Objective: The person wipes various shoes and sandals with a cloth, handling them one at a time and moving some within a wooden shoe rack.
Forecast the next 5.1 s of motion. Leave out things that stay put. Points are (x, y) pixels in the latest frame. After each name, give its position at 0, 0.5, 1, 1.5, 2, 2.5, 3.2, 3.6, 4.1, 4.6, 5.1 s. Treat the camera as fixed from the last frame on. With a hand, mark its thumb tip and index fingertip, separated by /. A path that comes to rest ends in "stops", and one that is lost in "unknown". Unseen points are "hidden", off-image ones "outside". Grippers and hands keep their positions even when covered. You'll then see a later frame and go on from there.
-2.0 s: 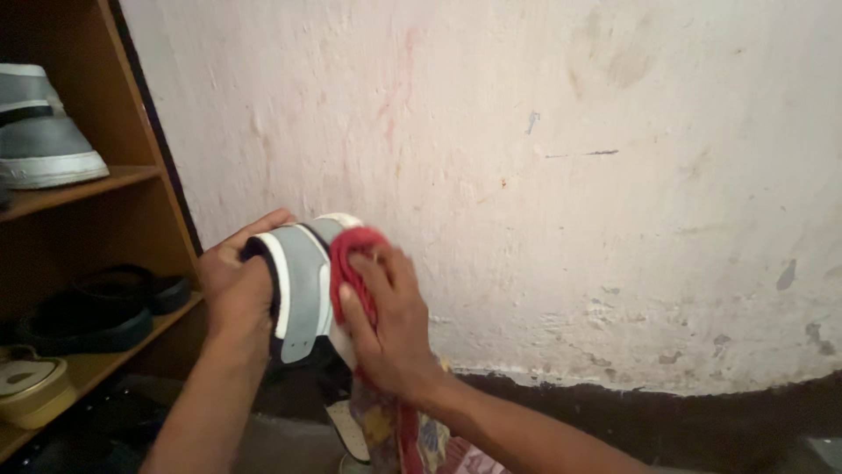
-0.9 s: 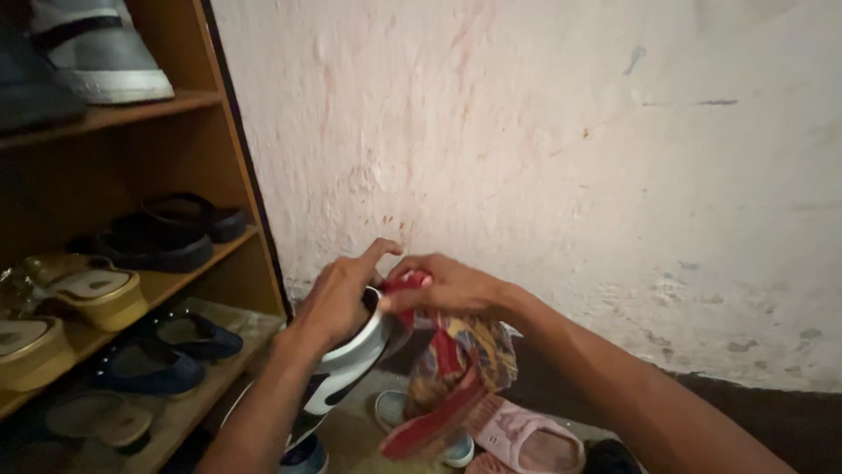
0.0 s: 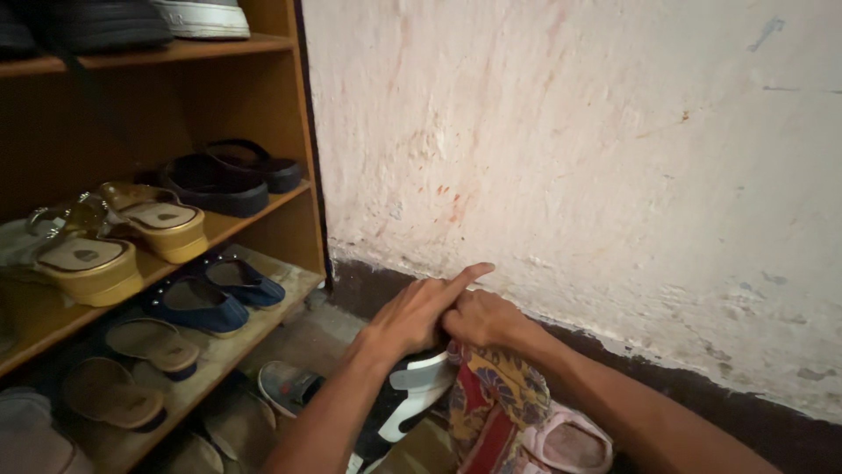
grey, white and black high-top sneaker: (408, 395) (390, 372) (370, 341) (347, 333) (348, 330) (344, 329) (356, 301) (374, 237) (353, 155) (346, 102) (301, 56)
red patterned cloth: (493, 406) (479, 395) (436, 390) (395, 404) (386, 405) (387, 402) (396, 322) (441, 269) (479, 233) (480, 231) (444, 229)
left hand: (424, 322)/(485, 266) (409, 321)/(405, 296) (322, 369)/(313, 392) (356, 345)/(355, 343) (363, 348)/(367, 344) (361, 352)/(359, 348) (359, 270)/(371, 271) (351, 213)/(361, 218) (336, 182)/(325, 213) (315, 130)/(303, 177) (269, 100)/(277, 126)
right hand: (452, 322)/(458, 328) (478, 308)/(482, 317) (444, 312)/(449, 316) (401, 333)/(409, 333) (394, 358)/(402, 343) (374, 340)/(383, 327) (382, 288)/(390, 279) (402, 199)/(418, 214) (392, 119)/(414, 113) (411, 90)/(426, 21) (331, 60)/outside

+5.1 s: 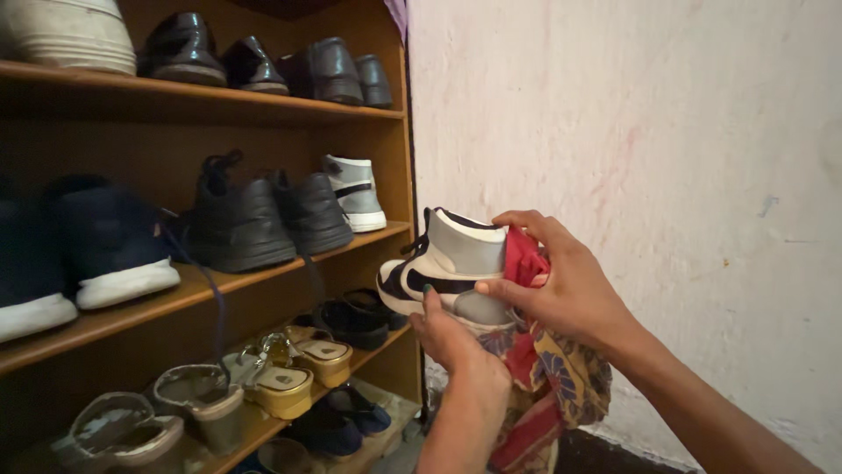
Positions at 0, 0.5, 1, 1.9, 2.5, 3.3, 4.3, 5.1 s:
grey, white and black high-top sneaker: (451, 270) (452, 263) (442, 261) (455, 282) (443, 299) (443, 306) (425, 314) (443, 342)
red patterned cloth: (542, 369) (548, 358) (538, 350) (530, 374) (526, 383) (537, 385) (523, 394) (535, 414)
left hand: (429, 289)/(422, 295) (426, 282)/(409, 297) (415, 281)/(393, 301) (435, 268)/(441, 282) (427, 287)/(447, 293) (433, 303)/(415, 328) (419, 313)/(399, 346) (437, 340)/(417, 371)
right hand: (479, 286)/(498, 220) (482, 279)/(497, 200) (469, 278)/(487, 214) (472, 304)/(483, 247) (464, 321)/(472, 264) (474, 322)/(485, 265) (466, 338)/(471, 275) (477, 360)/(482, 307)

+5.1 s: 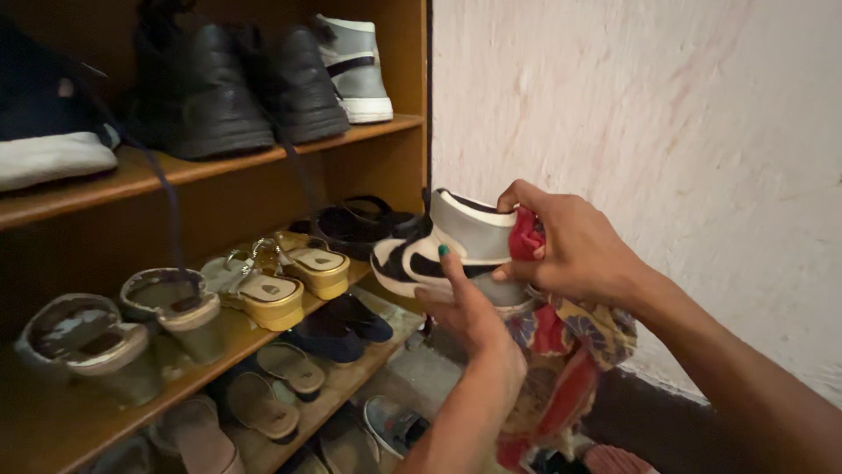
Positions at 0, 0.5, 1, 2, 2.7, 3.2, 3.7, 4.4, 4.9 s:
grey, white and black high-top sneaker: (454, 254) (471, 302) (464, 352) (455, 370) (477, 391) stops
red patterned cloth: (559, 345) (549, 386) (532, 446) (518, 439) (318, 287) (227, 409) (162, 419) (281, 333) (327, 334)
worn beige block-heel sandal: (89, 345) (89, 345) (89, 345) (89, 345) (89, 345) (90, 342) (15, 373) (31, 381) (31, 381)
worn beige block-heel sandal: (174, 309) (174, 309) (174, 309) (174, 309) (174, 309) (162, 300) (105, 320) (119, 346) (119, 346)
yellow wedge sandal: (261, 292) (261, 292) (261, 292) (261, 292) (261, 292) (261, 292) (261, 292) (261, 292) (242, 282)
yellow wedge sandal: (313, 266) (313, 266) (313, 266) (313, 266) (313, 266) (313, 266) (313, 266) (313, 266) (296, 252)
left hand: (447, 252)/(421, 285) (457, 300)/(455, 324) (461, 346)/(495, 350) (461, 364)/(454, 370) (297, 298)/(302, 280) (155, 370)/(77, 341) (83, 403)/(29, 380) (262, 338)/(242, 297) (297, 313)/(288, 276)
right hand: (494, 278)/(507, 215) (503, 321)/(503, 266) (507, 377)/(503, 346) (482, 368)/(490, 364) (296, 290)/(302, 275) (155, 352)/(167, 296) (100, 385)/(108, 336) (261, 289)/(265, 256) (309, 285)/(316, 264)

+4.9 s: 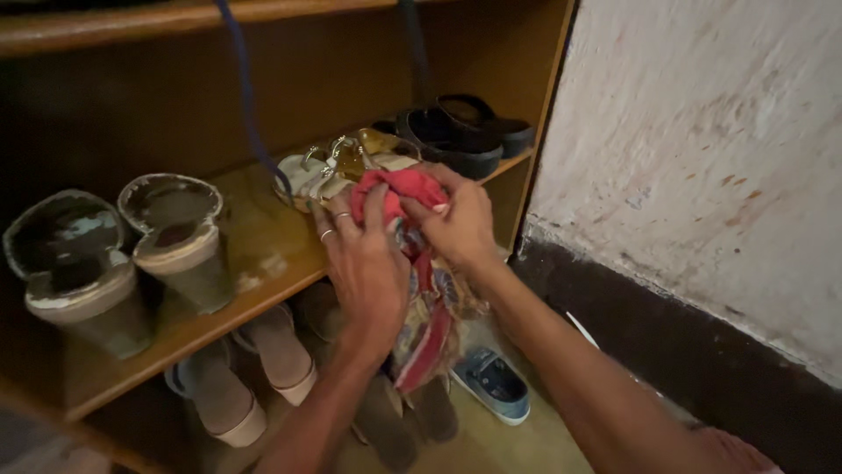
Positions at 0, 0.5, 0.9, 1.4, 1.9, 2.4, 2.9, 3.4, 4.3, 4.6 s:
red patterned cloth: (418, 263) (379, 282) (446, 269) (533, 224) (498, 224) (501, 249) (545, 254) (542, 219) (509, 254) (520, 230)
yellow wedge sandal: (322, 184) (268, 195) (307, 215) stops
yellow wedge sandal: (388, 155) (339, 168) (364, 184) stops
black flip-flop: (447, 142) (447, 142) (447, 142) (440, 133) (413, 145) (417, 146) (429, 155) stops
black flip-flop: (493, 126) (493, 126) (493, 126) (494, 118) (459, 126) (467, 136) (476, 139) stops
left hand: (386, 232)/(379, 183) (348, 239)/(330, 197) (442, 237)/(434, 185) (514, 186)/(505, 130) (467, 184)/(473, 147) (484, 200)/(481, 148) (524, 233)/(517, 165) (501, 210)/(519, 206) (492, 206)/(487, 200) (518, 221)/(454, 230)
right hand: (403, 199)/(412, 173) (356, 220)/(363, 187) (433, 188)/(431, 162) (522, 153)/(528, 113) (490, 168)/(486, 137) (499, 196)/(516, 144) (532, 182)/(525, 166) (544, 164)/(550, 136) (502, 219)/(487, 240) (534, 198)/(521, 209)

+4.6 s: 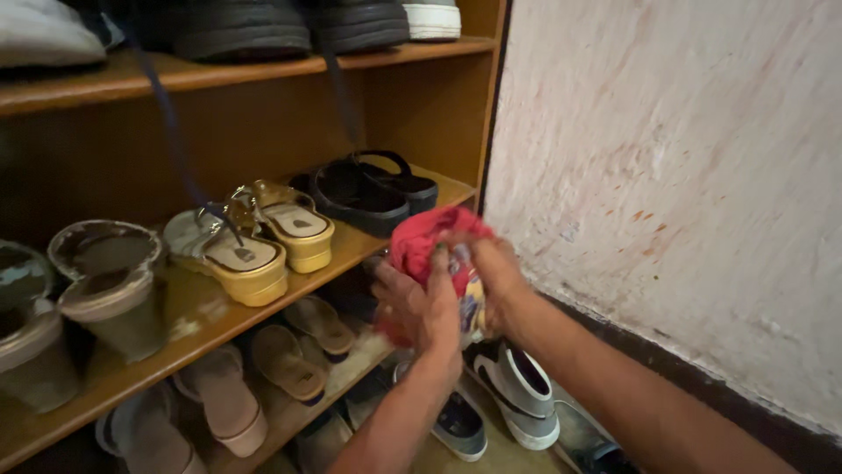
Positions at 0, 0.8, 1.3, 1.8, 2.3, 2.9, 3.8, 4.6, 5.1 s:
red patterned cloth: (441, 263) (452, 270) (464, 357) (455, 342) (420, 405) (411, 428) (304, 423) (304, 425) (359, 309)
left hand: (438, 255)/(382, 265) (453, 278)/(430, 259) (450, 345)/(453, 336) (458, 342)/(424, 350) (403, 369)/(403, 380) (384, 377)/(386, 369) (247, 430)/(202, 392) (256, 422)/(211, 383) (285, 381)/(255, 361)
right hand: (450, 234)/(441, 244) (481, 257)/(475, 223) (458, 381)/(453, 340) (448, 361)/(443, 343) (415, 349)/(405, 339) (375, 380)/(370, 381) (268, 402)/(310, 384) (280, 394)/(287, 369) (363, 274)/(374, 261)

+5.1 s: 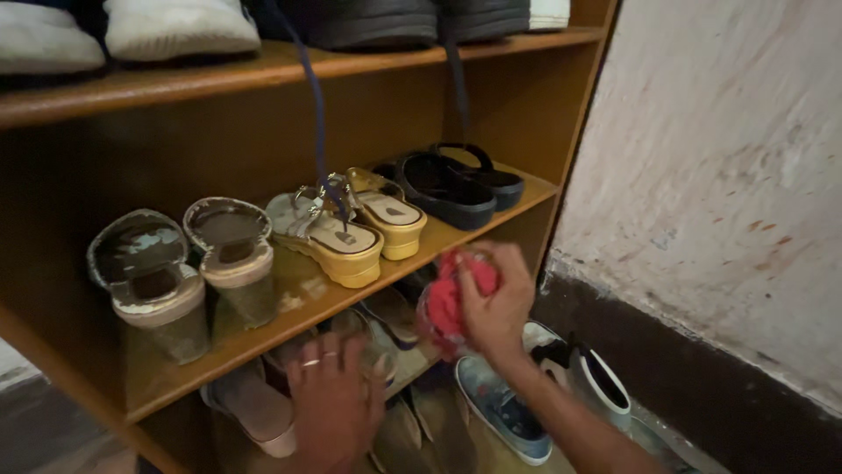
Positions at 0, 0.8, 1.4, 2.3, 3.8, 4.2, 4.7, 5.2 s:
red patterned cloth: (454, 300) (520, 249) (539, 237) (424, 255) (486, 265) (548, 289) (625, 413) (610, 424)
black flip-flop: (445, 192) (440, 186) (456, 159) (306, 178) (321, 206) stops
black flip-flop: (487, 176) (487, 171) (507, 153) (379, 168) (384, 183) stops
left hand: (380, 364)/(352, 343) (489, 242)/(485, 186) (508, 220)/(508, 169) (377, 243)/(374, 170) (463, 270)/(457, 208) (524, 296)/(518, 236) (609, 409)/(596, 352) (593, 402)/(573, 362)
right hand: (460, 267)/(470, 254) (507, 206)/(503, 180) (532, 193)/(536, 169) (407, 200)/(413, 171) (464, 222)/(474, 208) (528, 243)/(533, 231) (609, 361)/(613, 349) (602, 398)/(608, 382)

